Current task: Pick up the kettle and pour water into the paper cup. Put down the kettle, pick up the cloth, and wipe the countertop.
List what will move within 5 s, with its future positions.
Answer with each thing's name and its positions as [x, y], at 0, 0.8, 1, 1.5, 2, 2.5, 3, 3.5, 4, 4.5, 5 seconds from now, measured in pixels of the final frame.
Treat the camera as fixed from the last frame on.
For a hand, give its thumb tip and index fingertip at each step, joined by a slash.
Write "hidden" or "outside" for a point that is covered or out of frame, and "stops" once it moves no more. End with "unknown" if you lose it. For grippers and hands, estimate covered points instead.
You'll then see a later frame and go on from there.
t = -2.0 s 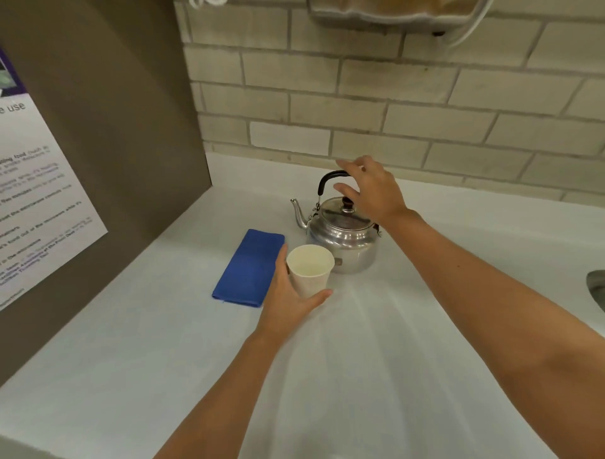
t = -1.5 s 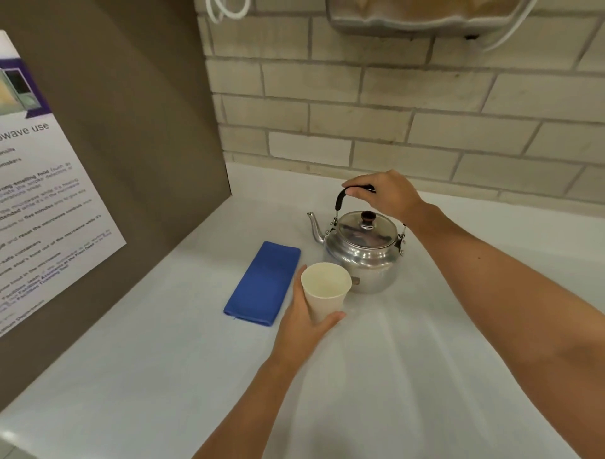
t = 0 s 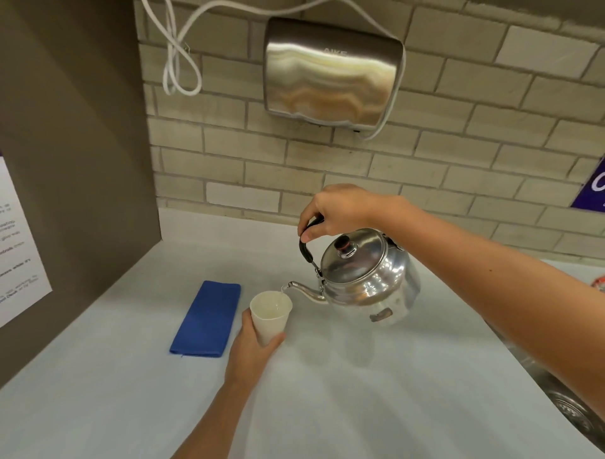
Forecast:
steel kettle with black handle: [367, 274] [359, 272] [358, 273] [364, 278] [369, 274] [373, 269] [373, 265] [372, 264] [367, 270] [345, 282] [302, 276]
left hand: [287, 332]/[256, 307] [288, 332]/[257, 306] [287, 332]/[258, 306] [288, 333]/[256, 305] [288, 333]/[258, 306] [288, 334]/[257, 306] [287, 334]/[257, 307] [288, 333]/[257, 305] [288, 333]/[259, 306] [281, 339]/[259, 309] [277, 340]/[263, 318]
right hand: [299, 238]/[298, 234] [287, 243]/[286, 238] [285, 244]/[284, 238] [291, 252]/[290, 247] [294, 249]/[294, 243] [297, 245]/[296, 239] [295, 243]/[294, 237] [293, 244]/[293, 238] [292, 246]/[291, 239] [312, 221]/[309, 220] [285, 224]/[285, 224]

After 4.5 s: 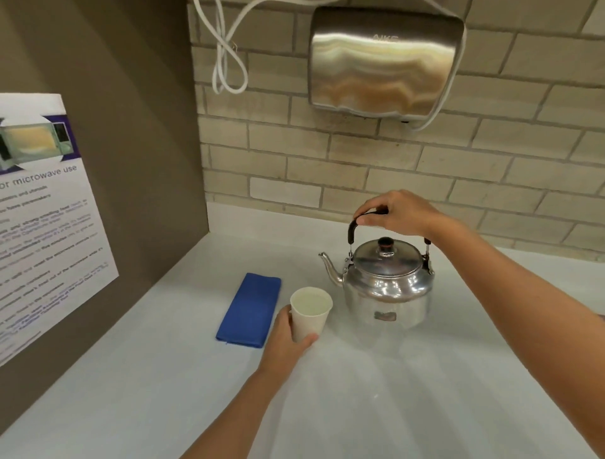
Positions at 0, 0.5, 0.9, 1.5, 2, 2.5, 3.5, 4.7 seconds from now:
steel kettle with black handle: [388, 283] [342, 274] [336, 277] stops
folded blue cloth: [251, 309] [251, 309] [251, 309] [253, 309] [248, 314] [236, 376] [393, 357] [239, 348]
left hand: [319, 335]/[298, 304] [316, 337]/[302, 313] [308, 339]/[300, 315] [262, 290]/[264, 277] [260, 302]/[267, 285] [249, 356]/[249, 328] [405, 339]/[393, 316] [260, 331]/[260, 310]
right hand: [354, 218]/[351, 217] [326, 220]/[325, 221] [322, 224]/[322, 224] [365, 330]/[363, 313] [374, 363]/[375, 345] [373, 369]/[372, 353] [427, 358]/[426, 340] [396, 353]/[398, 335]

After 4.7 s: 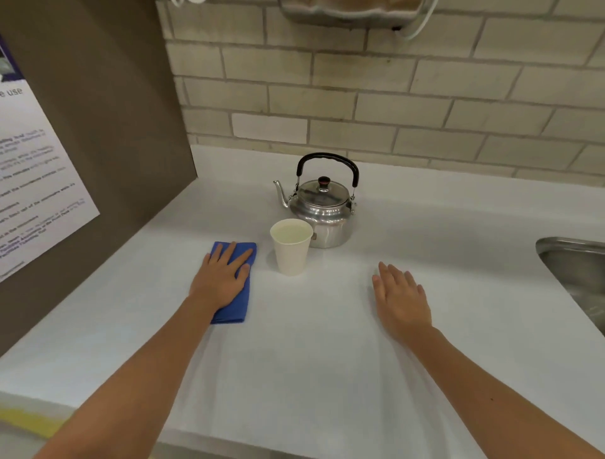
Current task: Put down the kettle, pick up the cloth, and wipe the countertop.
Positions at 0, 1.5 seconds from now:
left hand: [246, 264]/[247, 246] [239, 252]/[228, 234]
right hand: [378, 279]/[383, 264] [354, 260]/[363, 253]

